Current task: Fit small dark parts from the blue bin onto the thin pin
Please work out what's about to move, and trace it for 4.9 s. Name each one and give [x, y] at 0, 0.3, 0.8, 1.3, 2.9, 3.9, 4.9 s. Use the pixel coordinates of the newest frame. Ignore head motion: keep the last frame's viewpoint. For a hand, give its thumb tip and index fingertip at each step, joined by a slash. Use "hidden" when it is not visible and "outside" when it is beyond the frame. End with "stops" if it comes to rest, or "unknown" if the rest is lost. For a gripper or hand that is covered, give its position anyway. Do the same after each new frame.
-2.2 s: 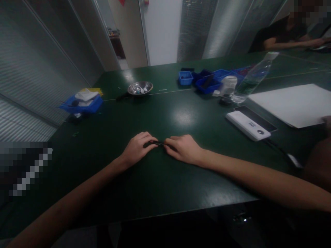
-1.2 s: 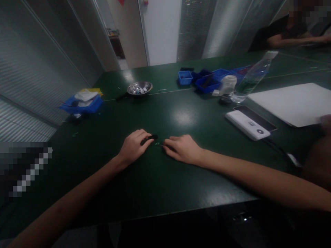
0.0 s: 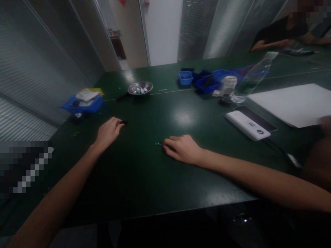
small black plastic part: [125, 123] [99, 120] [91, 121] [94, 122] stops
tiny green component: [157, 144] [157, 144] [157, 144] [157, 144] [97, 119] hidden hidden
left hand: [123, 125]/[122, 123] [102, 122]/[98, 123] [97, 123]/[90, 121] [152, 142]/[156, 138] [100, 121]/[96, 120] [86, 119]/[82, 117] [91, 121]/[88, 118]

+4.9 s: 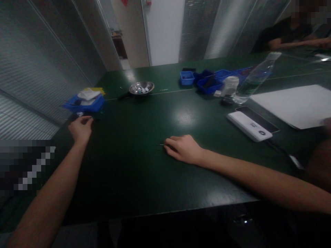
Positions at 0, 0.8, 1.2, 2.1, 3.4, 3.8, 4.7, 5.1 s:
left hand: [93, 120]/[89, 117] [94, 120]/[92, 118] [95, 121]/[94, 119] [95, 122]/[94, 119] [97, 121]/[98, 119] [98, 122]/[98, 119] [98, 122]/[98, 120] [98, 121]/[97, 118]

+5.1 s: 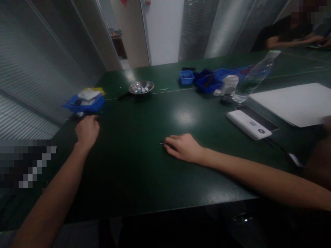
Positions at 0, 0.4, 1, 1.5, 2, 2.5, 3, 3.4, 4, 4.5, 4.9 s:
small black plastic part: hidden [102, 119] [133, 125] [152, 138] [156, 144] [156, 144] [156, 144] [156, 144] [157, 144] [158, 145] [160, 146]
left hand: [98, 121]/[97, 117] [101, 120]/[101, 115] [128, 127]/[132, 123] [142, 142]/[151, 139] [145, 146]/[155, 144] [151, 146]/[155, 140] [153, 145]/[157, 143] [153, 144]/[157, 143] [158, 148]/[160, 145] [159, 148]/[162, 144] [159, 150]/[163, 147]

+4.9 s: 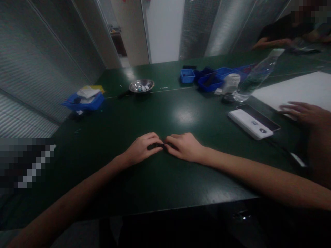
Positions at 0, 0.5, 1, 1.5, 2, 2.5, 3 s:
small black plastic part: [161, 145] [162, 145] [160, 145] [139, 128] [101, 120] stops
left hand: [160, 149]/[164, 146] [160, 149]/[164, 146] [159, 149]/[165, 146] [136, 130]/[139, 127] [100, 124]/[98, 119] [92, 121]/[90, 118] [92, 120]/[89, 116]

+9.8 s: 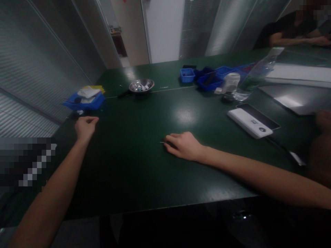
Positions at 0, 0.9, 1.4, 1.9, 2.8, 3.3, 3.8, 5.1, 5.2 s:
left hand: [98, 120]/[96, 119] [97, 121]/[95, 119] [95, 120]/[94, 119] [95, 120]/[93, 119] [95, 120]/[93, 121] [94, 121]/[90, 119] [98, 122]/[93, 117] [135, 127]/[138, 124] [144, 132]/[147, 129]

